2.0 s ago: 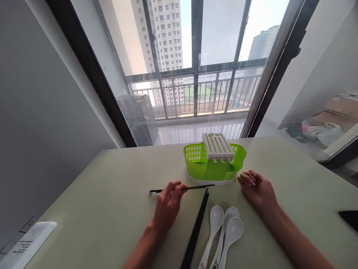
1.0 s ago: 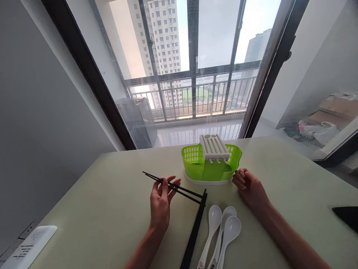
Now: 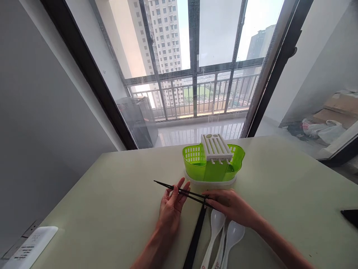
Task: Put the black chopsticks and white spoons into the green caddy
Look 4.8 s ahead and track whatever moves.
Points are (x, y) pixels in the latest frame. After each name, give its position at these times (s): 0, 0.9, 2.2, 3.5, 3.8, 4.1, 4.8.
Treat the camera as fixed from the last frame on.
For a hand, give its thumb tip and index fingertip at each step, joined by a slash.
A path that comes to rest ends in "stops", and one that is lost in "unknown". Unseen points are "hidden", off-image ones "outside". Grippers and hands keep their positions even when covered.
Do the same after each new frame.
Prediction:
pair of black chopsticks: (183, 192) (181, 189) (181, 186) (180, 135) (194, 142) (196, 143) (200, 143)
left hand: (178, 184)/(177, 188) (171, 184)/(169, 181) (174, 183)/(172, 181) (182, 130)/(178, 127) (199, 137)/(196, 134) (201, 138)/(198, 135) (193, 134)/(189, 132)
right hand: (208, 201)/(201, 195) (207, 203)/(200, 196) (209, 196)/(203, 191) (216, 187)/(211, 186) stops

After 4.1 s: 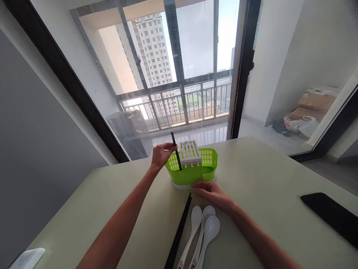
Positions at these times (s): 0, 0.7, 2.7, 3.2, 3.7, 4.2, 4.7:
pair of black chopsticks: (178, 232) (178, 232) hidden (183, 208) (179, 215) (170, 227) (173, 191)
left hand: (179, 148)/(178, 145) (171, 145)/(169, 144) unknown

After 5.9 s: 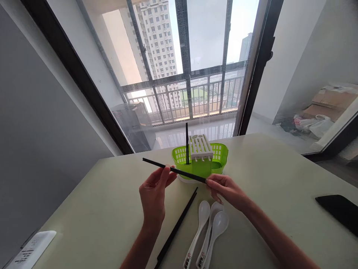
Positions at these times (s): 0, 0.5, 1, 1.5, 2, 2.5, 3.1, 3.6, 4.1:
pair of black chopsticks: (176, 171) (176, 172) (176, 165) (167, 138) (180, 144) (184, 144) stops
pair of black chopsticks: (178, 225) (178, 225) (178, 225) (178, 225) (178, 225) (178, 225) (178, 225) (184, 216) (180, 207)
left hand: (168, 169)/(168, 166) (167, 168)/(167, 167) (160, 158)/(157, 157) (166, 127)/(161, 127) (184, 132)/(180, 132) (188, 134)/(184, 133) (175, 167)/(172, 167) (177, 218)/(180, 215) (170, 208)/(177, 215)
right hand: (208, 181)/(208, 188) (208, 183)/(207, 190) (209, 181)/(205, 184) (211, 183)/(205, 179) (209, 183)/(203, 181) (210, 180)/(204, 179) (213, 178)/(209, 180) stops

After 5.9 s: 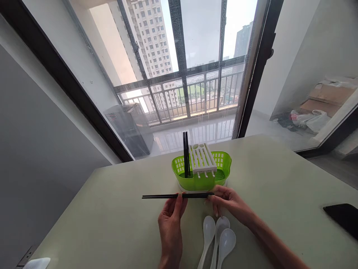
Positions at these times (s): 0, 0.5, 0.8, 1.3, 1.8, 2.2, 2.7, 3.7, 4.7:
left hand: (181, 196)/(180, 194) (181, 197)/(180, 195) (178, 194)/(178, 193) (173, 191)/(171, 191) (171, 191)/(170, 191) stops

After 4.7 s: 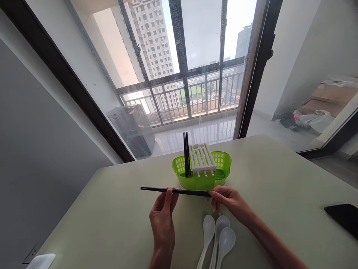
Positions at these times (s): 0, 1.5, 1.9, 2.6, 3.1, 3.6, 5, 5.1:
pair of black chopsticks: (176, 191) (176, 189) (156, 165) (179, 156) (182, 156) stops
left hand: (170, 190)/(169, 189) (165, 187)/(165, 186) (146, 162)/(144, 162) (183, 150)/(180, 149) (184, 150)/(182, 150) (156, 176)/(160, 180) (160, 190)/(163, 197) (160, 190)/(164, 197)
right hand: (211, 193)/(209, 201) (212, 194)/(211, 199) (215, 194)/(212, 193) (214, 190)/(212, 191) (214, 191)/(213, 193) (222, 207)/(222, 208) (228, 237)/(243, 255) (230, 236)/(245, 252)

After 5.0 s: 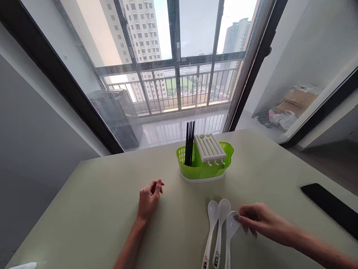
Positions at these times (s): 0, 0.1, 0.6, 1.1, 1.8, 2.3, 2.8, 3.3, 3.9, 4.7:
white soup spoon: (229, 235) (232, 232) (220, 151) (197, 164) (194, 168) (193, 168) (193, 168) (193, 168) (193, 168) hidden
white soup spoon: (221, 223) (221, 223) (221, 223) (221, 223) (221, 223) (221, 223) (221, 223) (223, 223) (208, 138) (181, 160)
right hand: (234, 218)/(246, 231) (238, 217)/(249, 229) (243, 157)/(245, 157) (205, 163)/(205, 165) (204, 166)/(203, 170) (217, 185)/(212, 183) (229, 201)/(224, 198) (225, 203)/(235, 215) (234, 133)/(230, 132) (192, 161)/(190, 167)

